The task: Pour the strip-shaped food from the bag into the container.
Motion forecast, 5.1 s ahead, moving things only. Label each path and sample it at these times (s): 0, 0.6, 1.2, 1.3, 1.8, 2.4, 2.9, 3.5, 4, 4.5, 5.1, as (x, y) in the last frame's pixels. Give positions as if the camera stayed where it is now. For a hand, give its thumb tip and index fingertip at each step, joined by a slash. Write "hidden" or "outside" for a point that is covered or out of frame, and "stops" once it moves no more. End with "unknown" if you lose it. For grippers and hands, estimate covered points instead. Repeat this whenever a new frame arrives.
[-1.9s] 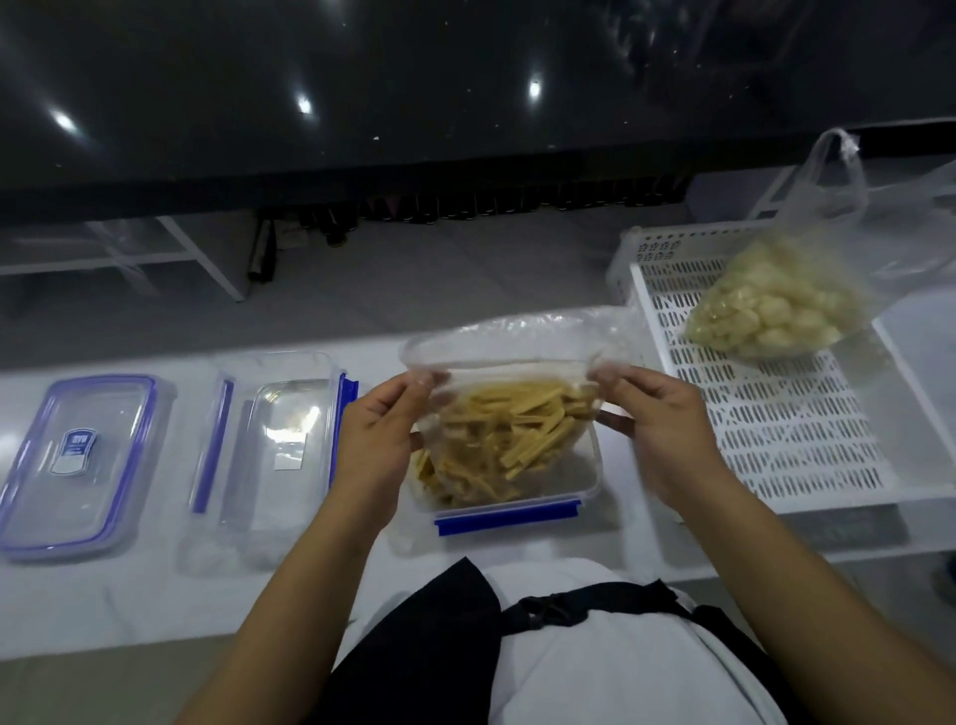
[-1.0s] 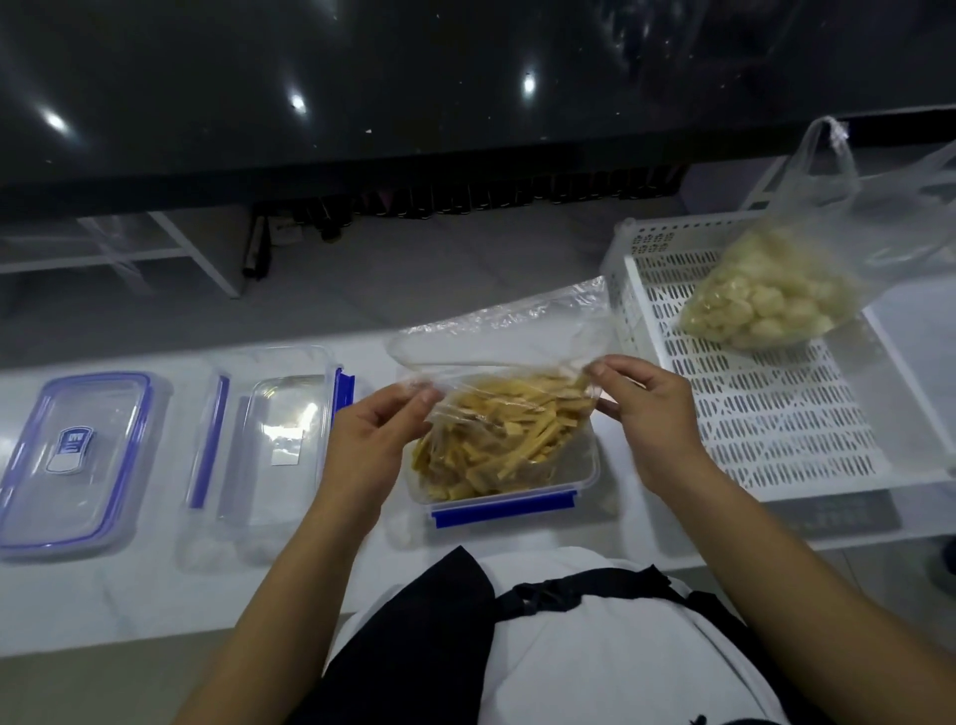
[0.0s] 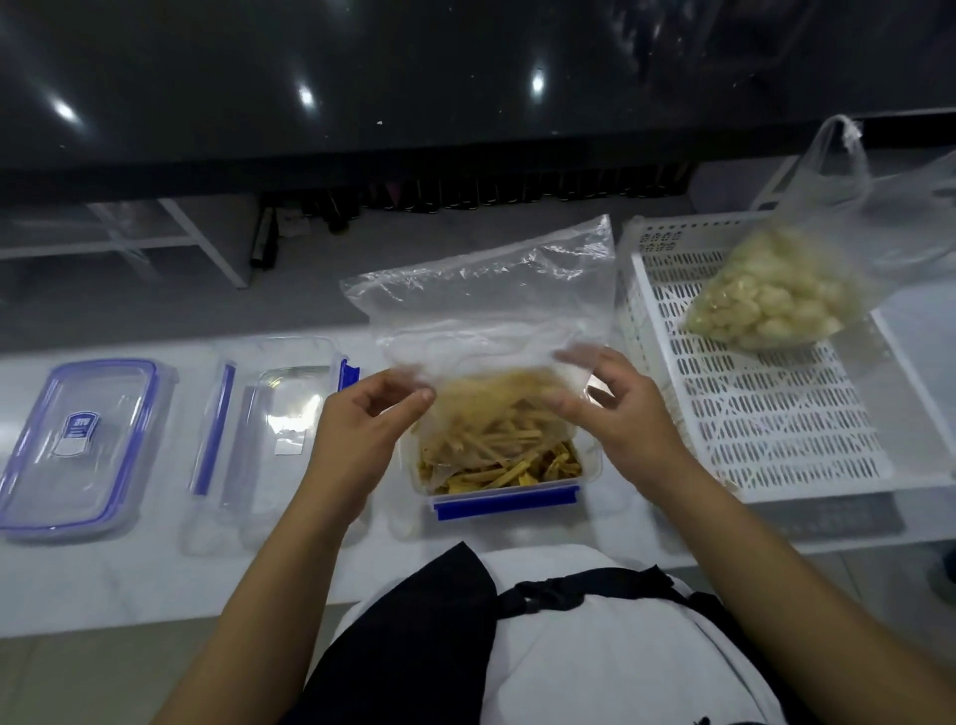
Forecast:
clear plastic bag for strip food: (493, 341) (483, 320) (484, 305) (483, 302) (483, 284) (490, 286) (513, 312) (770, 424) (783, 440) (746, 394) (797, 402)
left hand: (431, 393)/(433, 379) (431, 364)/(423, 373) (420, 344)/(420, 345) (418, 337)/(420, 337) (403, 310)/(411, 306) (399, 319)/(410, 307) (417, 319)/(419, 297) (722, 397)/(751, 365) (846, 420)/(838, 358) (775, 454)/(761, 402) (517, 514)/(480, 421)
right hand: (545, 391)/(545, 360) (573, 345)/(564, 340) (574, 332)/(562, 327) (574, 327)/(565, 325) (582, 308)/(572, 303) (592, 313)/(592, 301) (605, 329)/(610, 320) (921, 401)/(939, 402) (849, 420)/(854, 370) (807, 448)/(780, 410) (599, 532)/(598, 391)

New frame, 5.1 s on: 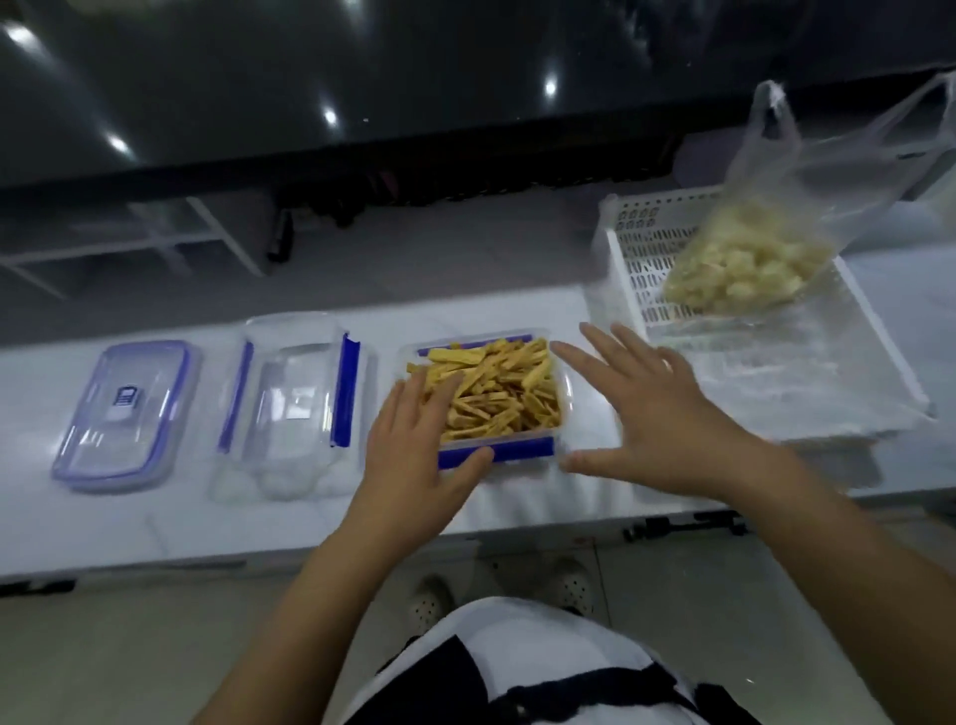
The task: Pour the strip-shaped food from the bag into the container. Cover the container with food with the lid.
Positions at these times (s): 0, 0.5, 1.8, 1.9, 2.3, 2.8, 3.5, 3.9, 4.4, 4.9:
yellow food strips: (490, 389) (464, 394) (451, 388) stops
clear container with blue latches: (484, 398) (475, 403) (450, 401) stops
clear lid with blue rim: (127, 410) (127, 410) (148, 398) (134, 399) (168, 392) (322, 417) (455, 399) (452, 397) (509, 441) (505, 430)
left hand: (482, 447)/(452, 370) (366, 507)/(323, 440) (168, 447)/(91, 394) (155, 442)/(72, 391) (149, 488)/(70, 391) (196, 465)/(204, 379) (413, 455)/(406, 387) (413, 445)/(405, 384) (416, 451)/(400, 428) (422, 451)/(407, 420)
right hand: (552, 459)/(551, 337) (502, 449)/(492, 322) (243, 515)/(268, 434) (226, 505)/(256, 426) (168, 429)/(206, 389) (333, 427)/(333, 390) (367, 518)/(454, 355) (394, 492)/(443, 348) (470, 531)/(498, 415) (461, 508)/(496, 406)

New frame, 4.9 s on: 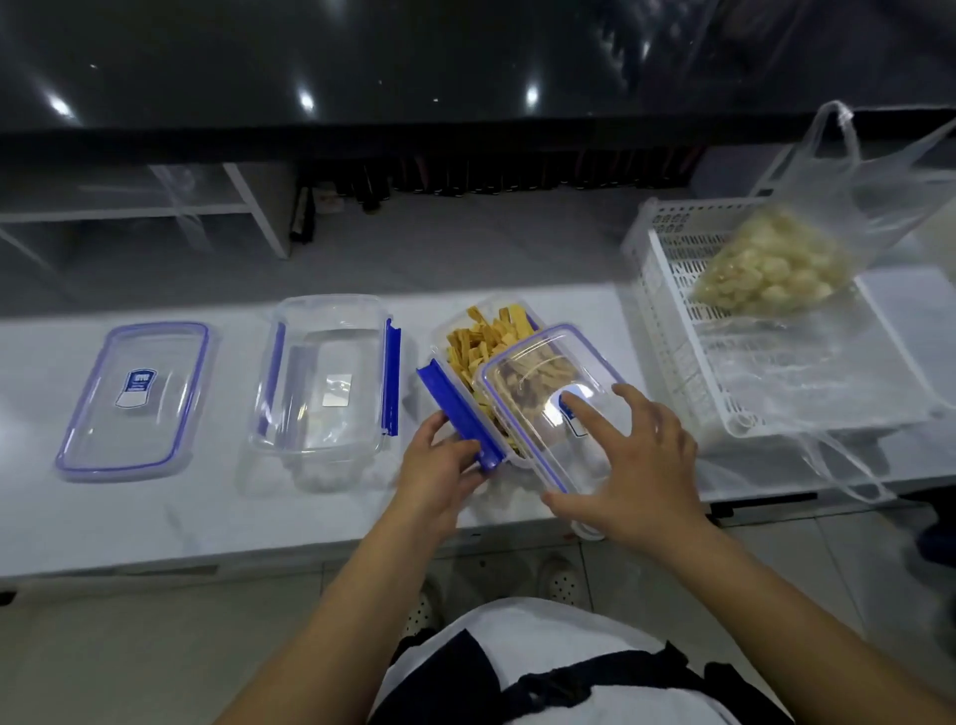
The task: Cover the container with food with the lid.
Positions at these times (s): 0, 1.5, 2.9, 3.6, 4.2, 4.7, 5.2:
yellow food strips: (508, 374) (508, 374) (508, 374) (508, 374) (508, 374) (508, 374) (525, 399)
clear container with blue latches: (505, 389) (513, 393) (522, 395) (507, 397) (508, 392) (521, 400) (523, 404)
clear lid with blue rim: (568, 419) (521, 375) (536, 379) (512, 340) (515, 367) (531, 382) (529, 393)
left hand: (481, 439)/(458, 409) (490, 447)/(465, 418) (488, 454)/(464, 418) (488, 451)/(467, 417) (488, 455)/(468, 419) (490, 462)/(469, 425) (478, 442)/(459, 403)
right hand: (544, 494)/(567, 394) (491, 443)/(517, 359) (518, 461)/(534, 365) (485, 410)/(520, 328) (491, 427)/(519, 340) (497, 465)/(523, 378) (529, 459)/(513, 366)

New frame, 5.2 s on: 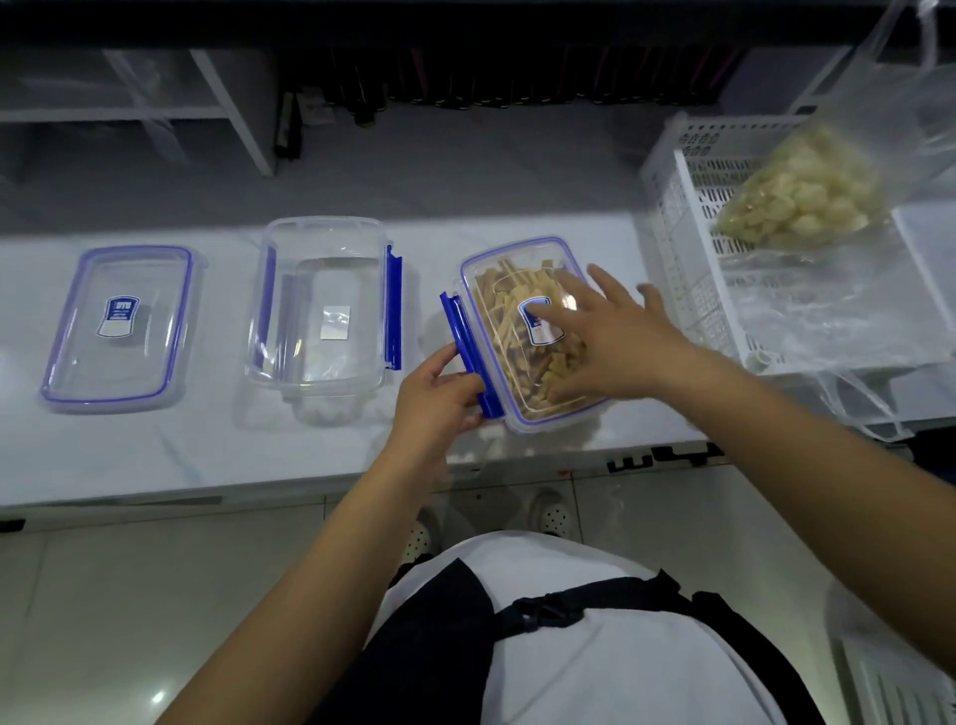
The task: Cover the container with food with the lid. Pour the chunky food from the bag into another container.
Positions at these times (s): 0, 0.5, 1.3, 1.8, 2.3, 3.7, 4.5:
yellow food strips: (535, 335) (547, 336) (550, 332) (557, 281) stops
clear container with blue latches: (530, 341) (542, 344) (544, 341) (567, 301) stops
clear lid with blue rim: (538, 329) (545, 331) (547, 329) (556, 275) stops
left hand: (486, 377)/(466, 338) (499, 338)/(472, 299) (589, 382)/(568, 298) (594, 384)/(575, 306) (590, 402)/(565, 308) (613, 238)/(635, 144) outside
right hand: (540, 395)/(525, 299) (537, 402)/(513, 292) (603, 321)/(613, 294) (588, 326)/(606, 321) (588, 343)/(607, 291) (754, 307)/(782, 254) outside

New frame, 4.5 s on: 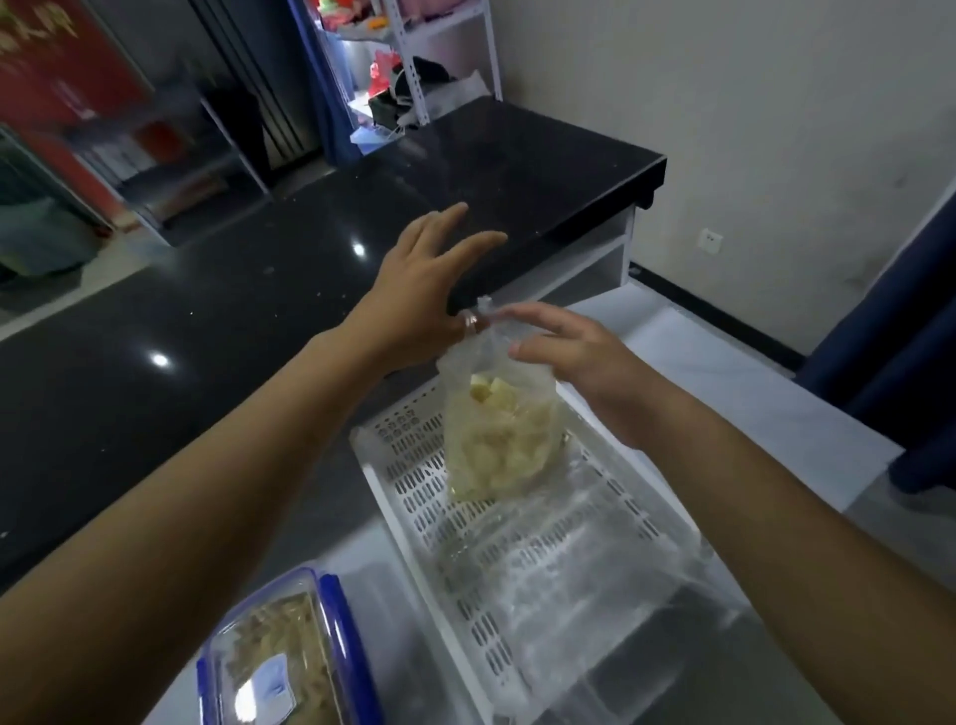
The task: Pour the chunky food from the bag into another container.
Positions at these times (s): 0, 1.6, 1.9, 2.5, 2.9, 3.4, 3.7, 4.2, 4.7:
clear plastic bag for chunky food: (499, 411) hidden outside outside outside outside outside outside outside
pale yellow food chunks: (500, 437) hidden outside outside outside outside outside outside outside

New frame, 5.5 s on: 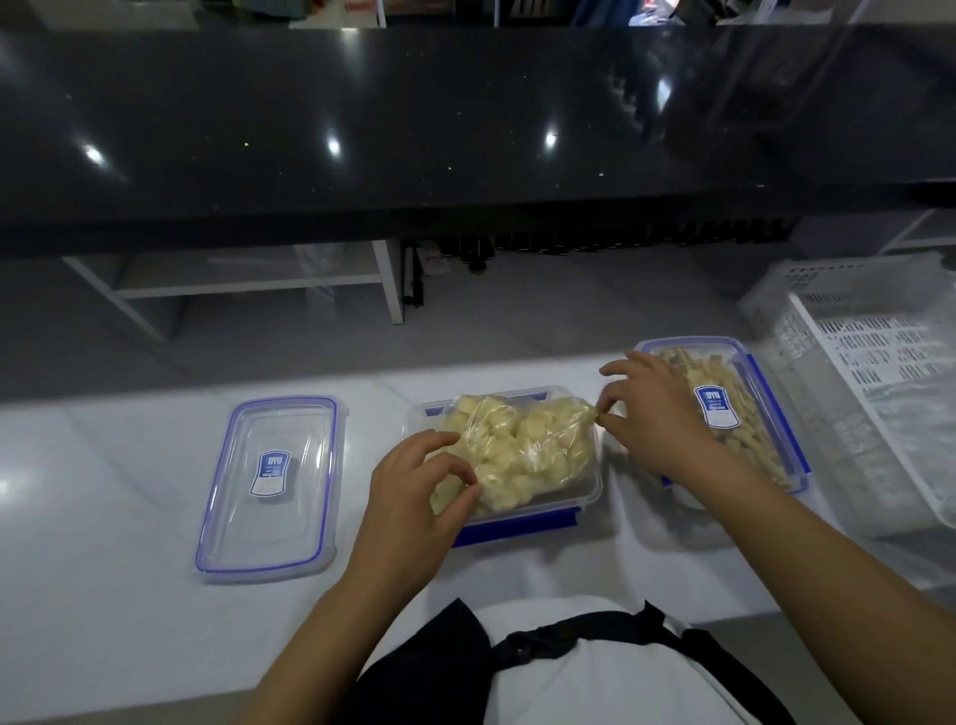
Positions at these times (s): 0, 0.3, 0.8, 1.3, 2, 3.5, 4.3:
clear plastic bag for chunky food: (515, 445) (520, 451) (524, 421) (531, 426) (519, 425) (488, 374) (485, 341)
pale yellow food chunks: (512, 451) (512, 460) (503, 464) (513, 465) (512, 466) (500, 477) (498, 483)
left hand: (476, 488)/(473, 483) (446, 440)/(446, 442) (442, 373)/(434, 357) (482, 437)/(474, 416) (444, 426)/(447, 419) (437, 416)/(437, 402) (404, 379)/(402, 365)
right hand: (592, 410)/(591, 410) (612, 403)/(609, 404) (602, 385)/(607, 370) (588, 418)/(583, 413) (589, 421)/(591, 408) (576, 396)/(571, 393) (581, 371)/(576, 369)

